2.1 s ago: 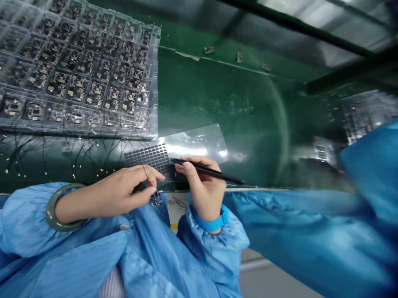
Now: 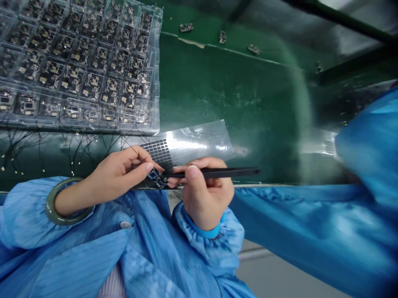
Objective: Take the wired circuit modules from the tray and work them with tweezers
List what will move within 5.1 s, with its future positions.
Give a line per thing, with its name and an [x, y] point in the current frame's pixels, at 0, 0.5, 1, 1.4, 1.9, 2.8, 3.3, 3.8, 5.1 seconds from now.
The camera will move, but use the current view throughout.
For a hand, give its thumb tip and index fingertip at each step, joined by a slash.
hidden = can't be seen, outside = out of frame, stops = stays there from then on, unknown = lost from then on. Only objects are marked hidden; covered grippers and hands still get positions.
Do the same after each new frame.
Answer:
black tweezers: [213, 173] [200, 165] [200, 168] [199, 188] [169, 163] hidden hidden [143, 192] [117, 165]
small wired circuit module: [157, 178] [151, 174] [150, 172] [149, 172] [144, 160] [123, 172] [111, 181] [112, 177] [87, 167]
left hand: [154, 165]/[155, 167] [151, 161]/[148, 167] [150, 159]/[147, 165] [148, 160]/[146, 165] [137, 151]/[138, 154] [114, 169]/[124, 163] [101, 178]/[109, 178] [98, 178]/[103, 161] [78, 162]/[84, 160]
right hand: [190, 162]/[195, 163] [174, 156]/[180, 156] [169, 157]/[176, 157] [162, 169]/[165, 168] [157, 164]/[155, 164] unknown

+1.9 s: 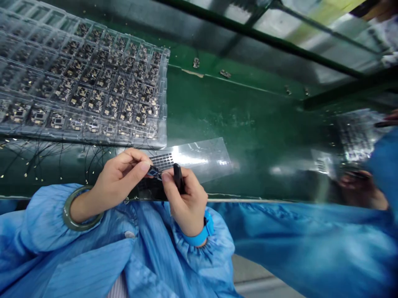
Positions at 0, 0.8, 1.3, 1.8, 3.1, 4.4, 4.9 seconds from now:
black tweezers: [178, 176] hidden hidden [158, 201] [136, 176] hidden [173, 52]
small wired circuit module: [155, 172] [140, 182] [130, 190] [131, 186] [109, 177] [49, 78] hidden
small wired circuit module: [225, 74] [225, 74] [225, 74] [225, 74] [225, 74] [225, 74] [219, 40]
left hand: [151, 164]/[150, 166] [133, 179]/[140, 174] [122, 186]/[128, 187] [119, 186]/[124, 172] [100, 172]/[106, 170] [111, 176]/[121, 171] [116, 174]/[127, 169]

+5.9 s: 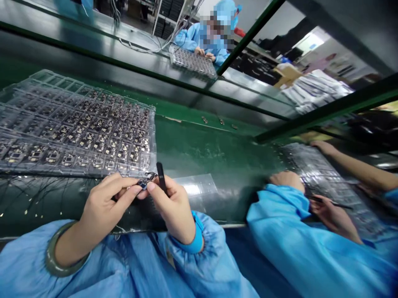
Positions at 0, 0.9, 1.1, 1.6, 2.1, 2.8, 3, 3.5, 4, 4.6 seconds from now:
black tweezers: [162, 178] [179, 187] [178, 189] [176, 192] [179, 196] [188, 194] [207, 201] [206, 208] stops
small wired circuit module: [146, 180] [152, 192] [151, 191] [150, 193] [152, 196] [153, 199] [153, 205] [158, 225] stops
left hand: [134, 188]/[139, 186] [142, 192]/[146, 187] [141, 195]/[143, 190] [141, 190]/[141, 188] [142, 191]/[142, 192] [139, 194]/[139, 200] [141, 200]/[140, 206] [152, 218]/[153, 224] stops
right hand: [147, 182]/[144, 196] [160, 187]/[159, 189] [157, 188]/[158, 188] [156, 192]/[157, 192] [159, 193]/[159, 197] [177, 193]/[169, 196] [214, 193]/[198, 202] [188, 202]/[195, 204] stops

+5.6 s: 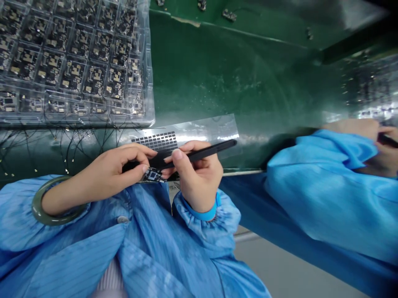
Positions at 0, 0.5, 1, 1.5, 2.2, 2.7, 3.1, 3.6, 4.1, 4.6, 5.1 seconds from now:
black tweezers: [200, 154] [194, 153] [198, 168] [182, 168] [172, 191] [155, 194] hidden outside outside outside outside
small wired circuit module: [155, 175] [152, 173] [152, 172] [150, 162] [142, 165] [124, 172] [119, 34] hidden hidden hidden hidden
small wired circuit module: [229, 16] [229, 16] [229, 16] [229, 16] [229, 16] [229, 16] [229, 16] [229, 16] outside outside outside
left hand: [146, 167]/[147, 172] [146, 167]/[146, 171] [146, 164]/[147, 169] [145, 154]/[145, 160] [130, 161]/[138, 159] [113, 164]/[122, 168] [78, 158]/[59, 100] [31, 121]/[25, 105] [70, 117]/[71, 102] [68, 120]/[71, 110] [69, 123]/[68, 112]
right hand: [172, 152]/[180, 149] [168, 151]/[176, 148] [164, 162]/[168, 160] [161, 163]/[161, 162] [150, 170]/[146, 171] [129, 182]/[121, 174] [104, 48]/[112, 60] outside outside outside outside

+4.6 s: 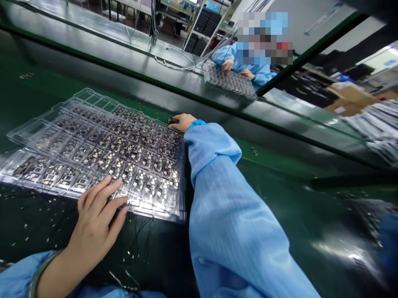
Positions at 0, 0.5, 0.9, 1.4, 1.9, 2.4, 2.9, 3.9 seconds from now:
black tweezers: [173, 121] [224, 131] [229, 161] [229, 192] [204, 166] [217, 149] [202, 113] [175, 122]
small wired circuit module: [193, 131] [186, 128] [196, 148] [205, 168] [205, 161] [205, 154] [190, 119] hidden
small wired circuit module: hidden hidden hidden [222, 194] [219, 188] [215, 183] stops
left hand: [121, 206]/[127, 200] [121, 209]/[126, 201] [128, 222]/[135, 214] [148, 215]/[158, 203] [140, 210]/[147, 205] [141, 209]/[151, 203] stops
right hand: [171, 126]/[171, 121] [223, 137]/[220, 130] [229, 165]/[226, 157] [227, 193]/[226, 189] [204, 168]/[201, 164] [203, 156]/[205, 157] [191, 123]/[189, 120] [176, 125]/[173, 124]

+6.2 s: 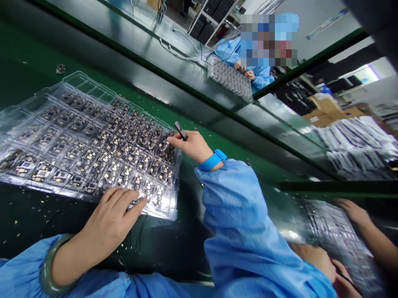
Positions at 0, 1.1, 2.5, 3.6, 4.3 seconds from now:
black tweezers: [181, 132] [121, 70] outside outside [192, 288]
small wired circuit module: hidden [120, 80] [158, 251] [167, 265] [167, 256]
left hand: [133, 208]/[145, 201] [123, 204]/[131, 199] [153, 268]/[158, 272] [166, 271]/[168, 273] [161, 267]/[168, 271]
right hand: [166, 140]/[172, 145] [118, 84]/[121, 84] [175, 294]/[174, 282] [165, 281]/[162, 279] [166, 268]/[164, 272]

